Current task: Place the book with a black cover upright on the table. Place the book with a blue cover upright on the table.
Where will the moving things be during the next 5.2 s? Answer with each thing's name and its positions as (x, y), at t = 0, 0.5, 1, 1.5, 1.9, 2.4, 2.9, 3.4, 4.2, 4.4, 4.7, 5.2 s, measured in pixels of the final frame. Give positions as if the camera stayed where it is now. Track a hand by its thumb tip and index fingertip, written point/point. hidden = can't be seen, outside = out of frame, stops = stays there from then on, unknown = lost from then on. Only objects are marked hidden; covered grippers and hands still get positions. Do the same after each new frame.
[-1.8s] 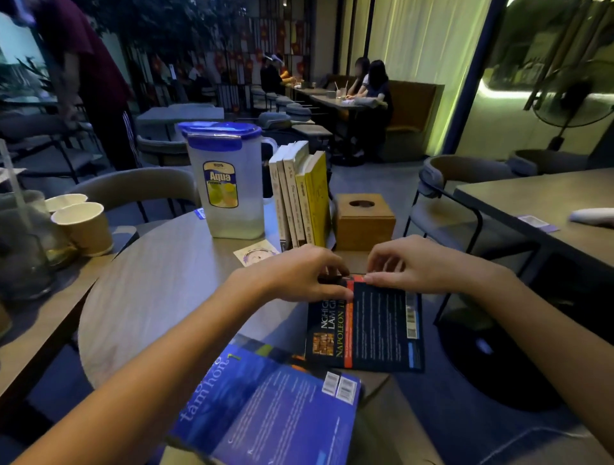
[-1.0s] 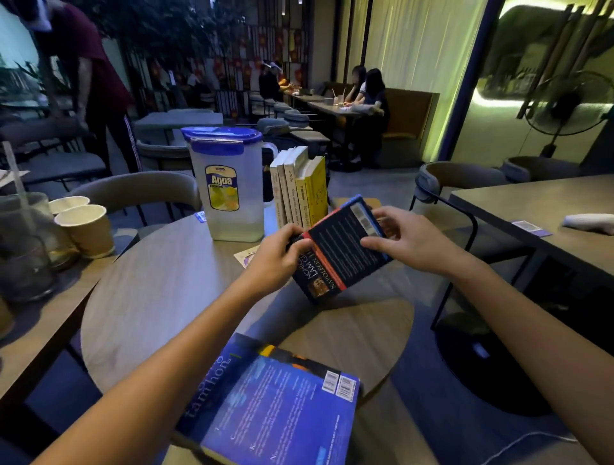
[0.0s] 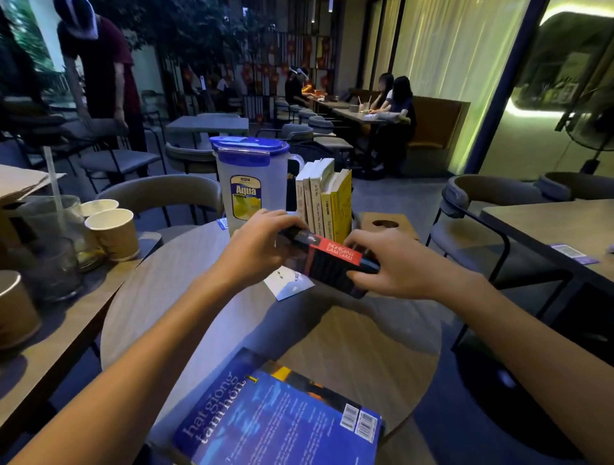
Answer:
black book with red stripe: (333, 262) (342, 266) (359, 289) (364, 293) (349, 236) (352, 232) (354, 237) (353, 237) (349, 235) (351, 228) stops
blue paperback book: (278, 422) (278, 422) (278, 422) (278, 422) (278, 422) (278, 422) (278, 422) (278, 422) (278, 422) (278, 422) (278, 422) (290, 425)
left hand: (300, 249)/(308, 230) (318, 242)/(327, 220) (344, 259)/(366, 241) (376, 268)/(374, 235) (365, 209)/(371, 167) (362, 206)/(368, 180) (359, 210)/(360, 187) (353, 202)/(360, 183) (319, 222)/(322, 218) (296, 249)/(296, 246) (287, 325)/(286, 309) (268, 401)/(278, 357)
right hand: (343, 272)/(340, 253) (334, 256)/(345, 251) (372, 227)/(345, 213) (364, 237)/(341, 229) (384, 175)/(355, 165) (375, 180)/(350, 170) (369, 194)/(350, 186) (365, 192)/(349, 185) (349, 188)/(339, 181) (319, 238)/(313, 234) (290, 332)/(297, 320) (275, 417)/(275, 362)

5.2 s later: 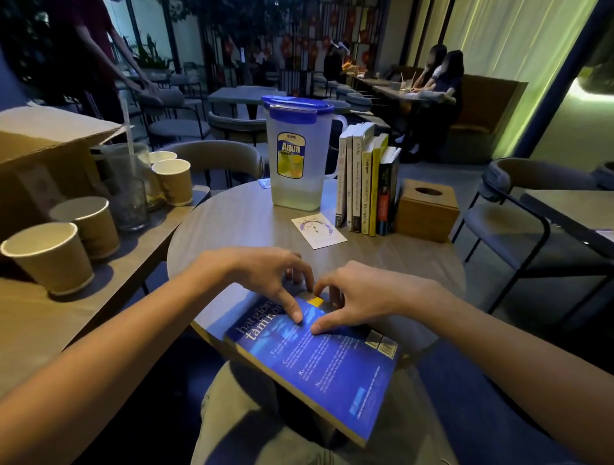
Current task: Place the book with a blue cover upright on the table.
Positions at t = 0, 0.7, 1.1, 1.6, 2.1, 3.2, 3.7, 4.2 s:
blue paperback book: (317, 355) (318, 356) (342, 270) (363, 219) (420, 165) (404, 171) (402, 181) (399, 176)
left hand: (305, 319)/(313, 290) (301, 324)/(304, 293) (302, 218)/(307, 199) (353, 158)/(365, 153) (378, 154)/(379, 141) (400, 175)/(398, 167) (364, 177)/(342, 154) (379, 181)/(351, 147)
right hand: (310, 330)/(310, 294) (305, 322)/(309, 302) (335, 228)/(335, 227) (368, 188)/(377, 188) (438, 123)/(441, 135) (403, 135)/(409, 139) (402, 148)/(405, 154) (398, 151)/(397, 156)

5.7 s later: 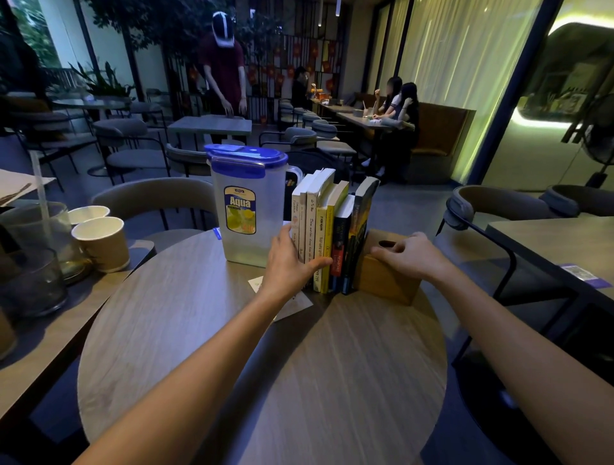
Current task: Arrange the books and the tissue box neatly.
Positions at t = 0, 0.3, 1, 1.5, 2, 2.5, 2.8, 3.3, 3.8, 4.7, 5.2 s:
wooden tissue box: (390, 268) (386, 271) (377, 267) (377, 267) (377, 267) (377, 267) (377, 267) (377, 267) (377, 267) (383, 269) (376, 268)
row of white and yellow books: (317, 228) (317, 228) (314, 216) (313, 218) (315, 219) (317, 220) (316, 219) (317, 219) (316, 224) (316, 231) (317, 232)
left hand: (332, 258)/(298, 222) (331, 257)/(299, 225) (337, 236)/(286, 207) (337, 240)/(293, 204) (338, 239)/(296, 203) (354, 249)/(289, 203) (354, 244)/(292, 203) (353, 247)/(292, 201) (361, 254)/(289, 208) (326, 265)/(302, 212) (322, 267)/(299, 215)
right hand: (371, 248)/(389, 266) (367, 254)/(392, 266) (368, 179)/(345, 200) (365, 186)/(353, 201) (362, 197)/(355, 209) (366, 185)/(349, 201) (359, 191)/(347, 203) (360, 200)/(353, 204) (372, 209)/(365, 206) (378, 243)/(374, 255) (361, 237)/(368, 259)

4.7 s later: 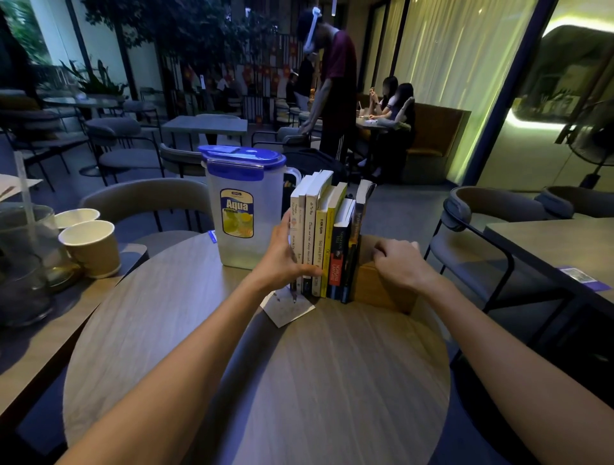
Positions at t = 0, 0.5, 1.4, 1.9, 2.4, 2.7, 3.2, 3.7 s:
wooden tissue box: (386, 276) (378, 277) (376, 275) (372, 277) (374, 279) (378, 271) (384, 269) (384, 267)
left hand: (325, 271)/(300, 215) (321, 272)/(296, 218) (306, 274)/(290, 216) (304, 273)/(287, 216) stops
right hand: (378, 247)/(374, 259) (361, 241)/(367, 264) (356, 232)/(356, 247) (355, 234)/(353, 237) (345, 267)/(351, 248) (338, 266)/(346, 250) (339, 283)/(356, 259) (336, 277)/(352, 250)

